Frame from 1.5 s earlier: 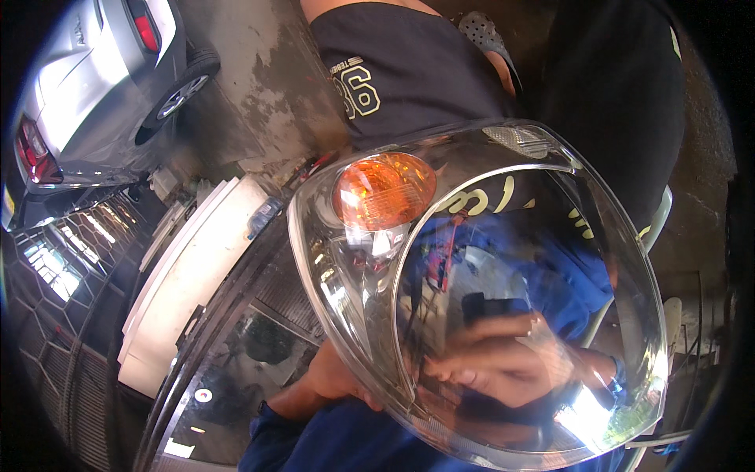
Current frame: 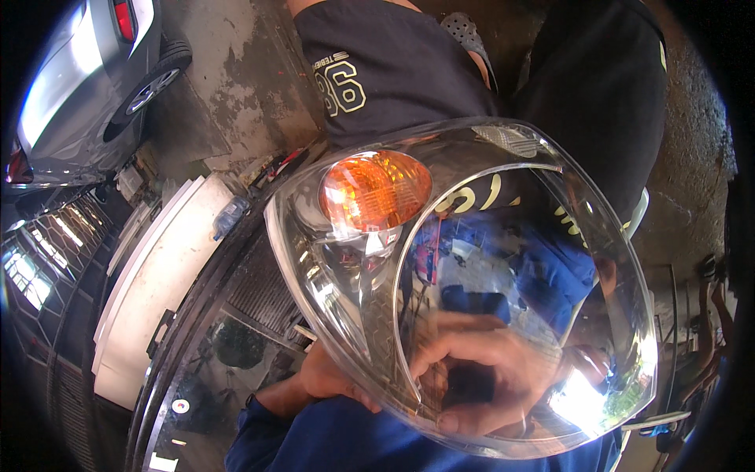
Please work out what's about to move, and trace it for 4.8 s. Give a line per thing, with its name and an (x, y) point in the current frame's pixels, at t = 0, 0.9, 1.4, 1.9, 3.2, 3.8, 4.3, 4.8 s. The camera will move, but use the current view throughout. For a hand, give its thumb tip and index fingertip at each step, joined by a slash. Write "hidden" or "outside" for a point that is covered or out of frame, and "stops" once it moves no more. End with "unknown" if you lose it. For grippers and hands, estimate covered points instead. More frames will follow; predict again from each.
clear headlight lens with chrome bezel and amber indicator: (454, 283) (455, 281) (457, 279) (466, 267) (476, 246) (473, 247) (478, 244) (427, 190)
left hand: (371, 412)/(386, 339) (371, 413)/(390, 344) (380, 405)/(392, 345) (319, 353)/(373, 305) (289, 197)/(319, 189) (289, 195)/(308, 190) (280, 197)/(312, 184) (300, 177)/(275, 169)
right hand: (445, 428)/(405, 379) (425, 394)/(405, 380) (433, 399)/(402, 373) (439, 396)/(410, 372) (473, 357)/(454, 328) (473, 366)/(451, 334) (487, 373)/(459, 336) (590, 302)/(500, 264)

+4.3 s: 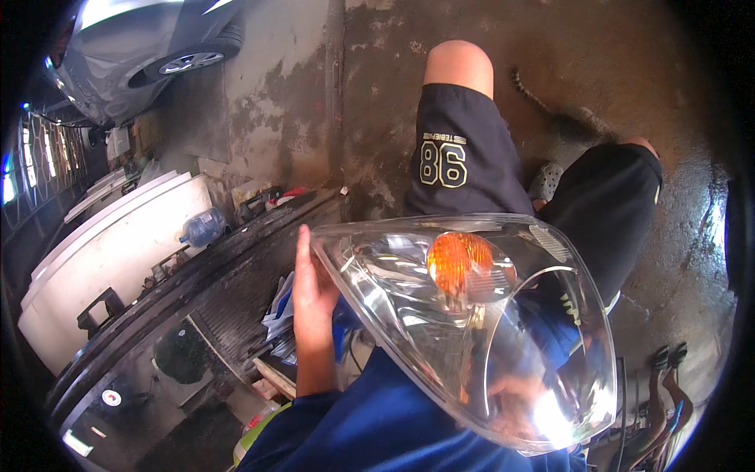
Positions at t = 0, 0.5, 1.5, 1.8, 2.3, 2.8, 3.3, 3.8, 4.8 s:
clear headlight lens with chrome bezel and amber indicator: (486, 313) (491, 259) (555, 202) (559, 197) (558, 202) (548, 201) (543, 184) (546, 189) (551, 186)
left hand: (301, 226)/(331, 225) (329, 214)/(307, 197) (342, 136)/(326, 104) (337, 133)/(328, 103) (332, 132)/(320, 104) (318, 125)/(313, 102) (322, 103)/(319, 89) (321, 103)/(319, 89) (355, 81)/(324, 65)
right hand: (490, 413)/(457, 387) (591, 340)/(526, 321) (655, 243)/(599, 202) (653, 234)/(598, 194) (651, 241)/(601, 200) (671, 238)/(642, 201) (674, 210)/(659, 193) (667, 221)/(651, 206) (680, 215)/(668, 191)

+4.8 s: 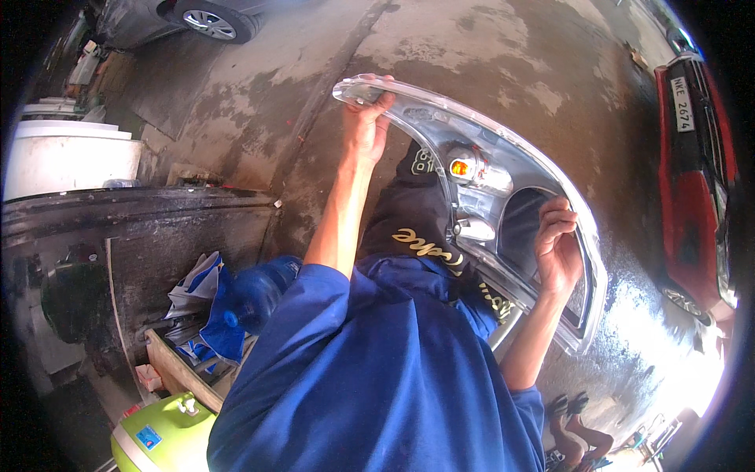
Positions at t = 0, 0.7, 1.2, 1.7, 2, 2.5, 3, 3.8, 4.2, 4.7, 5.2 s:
left hand: (390, 96)/(372, 76) (384, 94)/(368, 73) (417, 70)/(394, 43) (421, 70)/(392, 45) (429, 71)/(405, 44) (449, 76)/(423, 41) (453, 76)/(428, 38) (446, 107)/(425, 54) (429, 112)/(412, 71) (421, 122)/(418, 71) (414, 132)/(399, 75)
right hand: (577, 214)/(568, 198) (535, 209)/(518, 198) (543, 149)/(550, 131) (531, 141)/(537, 130) (527, 140)/(533, 128) (505, 116)/(505, 102) (508, 117)/(507, 103) (505, 117)/(504, 106) (503, 117)/(503, 107) (512, 138)/(515, 120) (511, 148)/(518, 127)

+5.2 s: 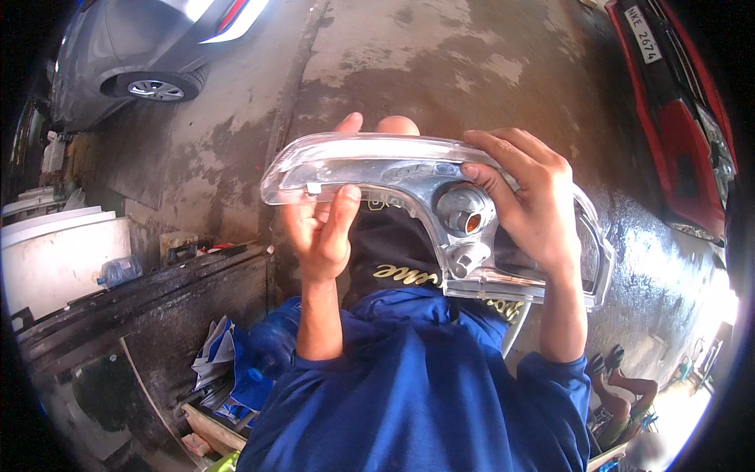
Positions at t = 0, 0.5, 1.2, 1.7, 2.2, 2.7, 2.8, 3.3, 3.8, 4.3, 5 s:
clear headlight lens with chrome bezel and amber indicator: (470, 215) (469, 219) (473, 220) (469, 220) (466, 221) (468, 224) (468, 226) (470, 226) (459, 211) (458, 210) (492, 207)
left hand: (357, 187)/(323, 130) (347, 191)/(307, 137) (295, 178)/(245, 152) (286, 181)/(241, 160) (286, 179)/(247, 160) (294, 184)/(249, 164) (293, 186)/(248, 167) (298, 189)/(250, 172) (307, 169)/(263, 149) (326, 166)/(271, 141) (458, 160)/(401, 67)
right hand: (469, 169)/(472, 140) (464, 178)/(468, 145) (454, 178)/(462, 144) (447, 181)/(456, 152) (439, 176)/(449, 150) (444, 187)/(467, 166) (445, 189)/(469, 168) (449, 191)/(473, 177) (439, 160)/(457, 147) (410, 156)/(438, 136) (460, 120)/(469, 111)

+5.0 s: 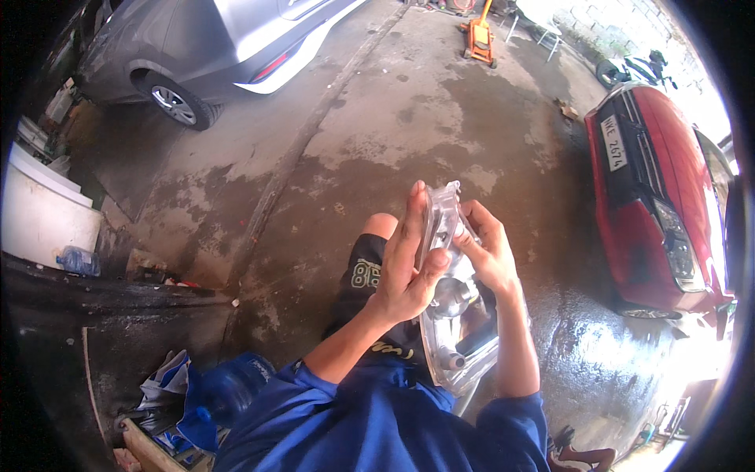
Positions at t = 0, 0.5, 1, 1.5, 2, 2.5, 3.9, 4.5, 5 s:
clear headlight lens with chrome bezel and amber indicator: (458, 293) (468, 304) (467, 303) (463, 300) (437, 295) (418, 306) (413, 294) stops
left hand: (441, 256)/(414, 183) (463, 278)/(440, 201) (466, 281)/(446, 203) (454, 276)/(431, 199) (336, 247)/(334, 187) (332, 235)/(314, 211) (341, 207)/(332, 188) stops
right hand: (444, 228)/(450, 221) (464, 241)/(443, 201) (465, 238)/(446, 210) (447, 230)/(436, 208) (487, 237)/(491, 217) (473, 282)/(478, 267) (458, 269)/(453, 247) stops

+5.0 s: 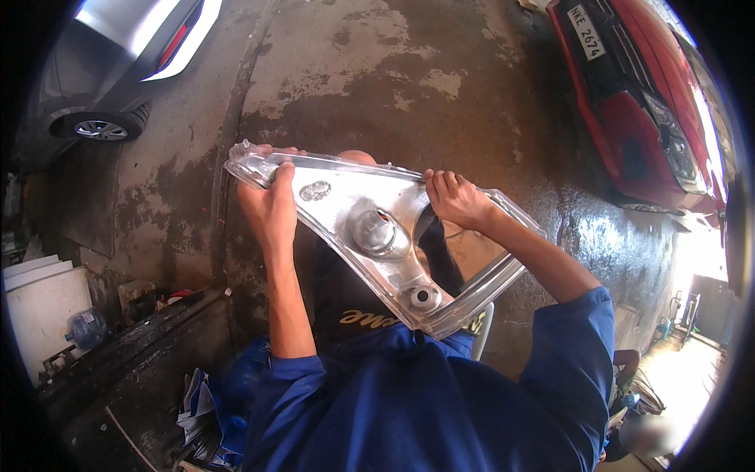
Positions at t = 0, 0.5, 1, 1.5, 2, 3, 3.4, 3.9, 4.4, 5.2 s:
left hand: (286, 165)/(271, 145) (288, 163)/(273, 144) (290, 162)/(274, 142) (289, 162)/(274, 144) (289, 167)/(265, 152) (428, 193)/(436, 172) (425, 193)/(431, 174) (423, 194)/(436, 168) stops
right hand: (445, 189)/(432, 169) (445, 191)/(433, 169) (447, 192)/(436, 170) (446, 193)/(435, 170) (450, 197)/(439, 167) (458, 196)/(451, 181) stops

